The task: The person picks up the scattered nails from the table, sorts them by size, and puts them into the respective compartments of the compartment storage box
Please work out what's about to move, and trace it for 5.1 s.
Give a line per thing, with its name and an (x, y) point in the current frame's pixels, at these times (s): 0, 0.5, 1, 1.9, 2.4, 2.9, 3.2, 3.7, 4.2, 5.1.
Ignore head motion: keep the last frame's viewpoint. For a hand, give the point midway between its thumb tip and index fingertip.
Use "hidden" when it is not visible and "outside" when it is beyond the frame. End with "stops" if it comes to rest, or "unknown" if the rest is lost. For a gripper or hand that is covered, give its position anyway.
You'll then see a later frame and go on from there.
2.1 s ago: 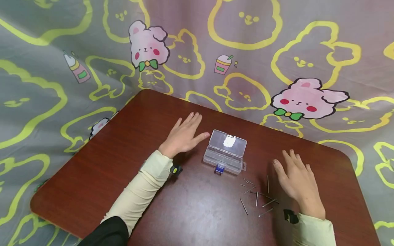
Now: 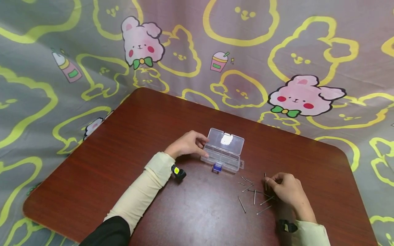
long silver nail: (265, 181) (266, 180) (266, 180) (266, 178) (267, 172) (263, 171) (260, 169) (251, 164) (238, 158) (223, 153)
right hand: (268, 183) (265, 189) (266, 189) (271, 188) (272, 179) (270, 173) (267, 171) (257, 165) (244, 159) (229, 153)

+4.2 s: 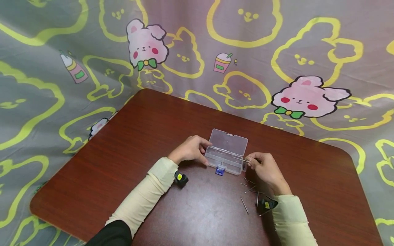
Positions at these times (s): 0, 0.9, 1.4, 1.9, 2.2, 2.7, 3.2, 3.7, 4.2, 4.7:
long silver nail: (241, 159) (226, 154) stops
right hand: (247, 160) (232, 154) (233, 155) (240, 156) (244, 160) (251, 169) (256, 179) (258, 189) (258, 192) (261, 189)

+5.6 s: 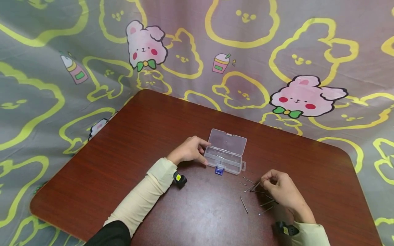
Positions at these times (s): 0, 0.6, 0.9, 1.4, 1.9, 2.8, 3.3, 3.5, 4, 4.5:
silver nail: (255, 185) (254, 180) (251, 177) (244, 172) (240, 167) (229, 163) (230, 167) stops
right hand: (262, 182) (261, 174) (256, 172) (250, 168) (244, 167) (235, 166) (238, 165) (239, 165) (243, 170) (248, 177)

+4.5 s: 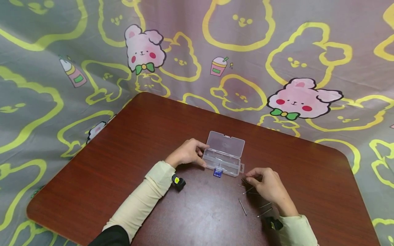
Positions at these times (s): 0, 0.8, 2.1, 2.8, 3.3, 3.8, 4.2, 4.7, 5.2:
silver nail: (247, 191) (247, 190) (247, 186) (246, 174) (239, 168) (234, 166) (229, 166) (226, 167) (226, 168)
right hand: (247, 178) (252, 188) (253, 187) (251, 176) (244, 171) (238, 169) (234, 168) stops

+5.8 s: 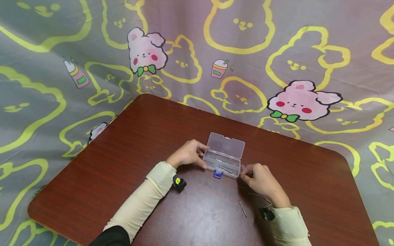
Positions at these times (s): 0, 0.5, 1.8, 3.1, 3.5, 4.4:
dark nail: (255, 195) (255, 195) (255, 195) (254, 186) (252, 182) (245, 174)
right hand: (242, 178) (250, 186) (260, 198) (261, 189) (257, 184) (251, 175)

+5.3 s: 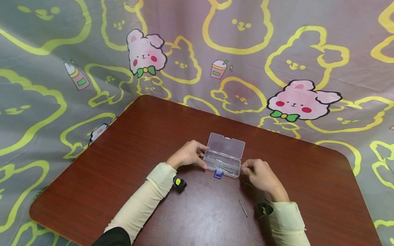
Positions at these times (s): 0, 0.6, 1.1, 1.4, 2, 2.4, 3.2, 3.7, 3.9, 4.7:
dark nail: (238, 167) (232, 166) (228, 167) stops
silver nail: (243, 208) (243, 208) (243, 208) (243, 208) (243, 208) (243, 208) (243, 208) (244, 208) (243, 208) (245, 198)
right hand: (243, 170) (239, 169) (236, 171) (237, 171) (240, 176) (243, 185) (245, 207) (246, 214) (246, 214) (247, 202)

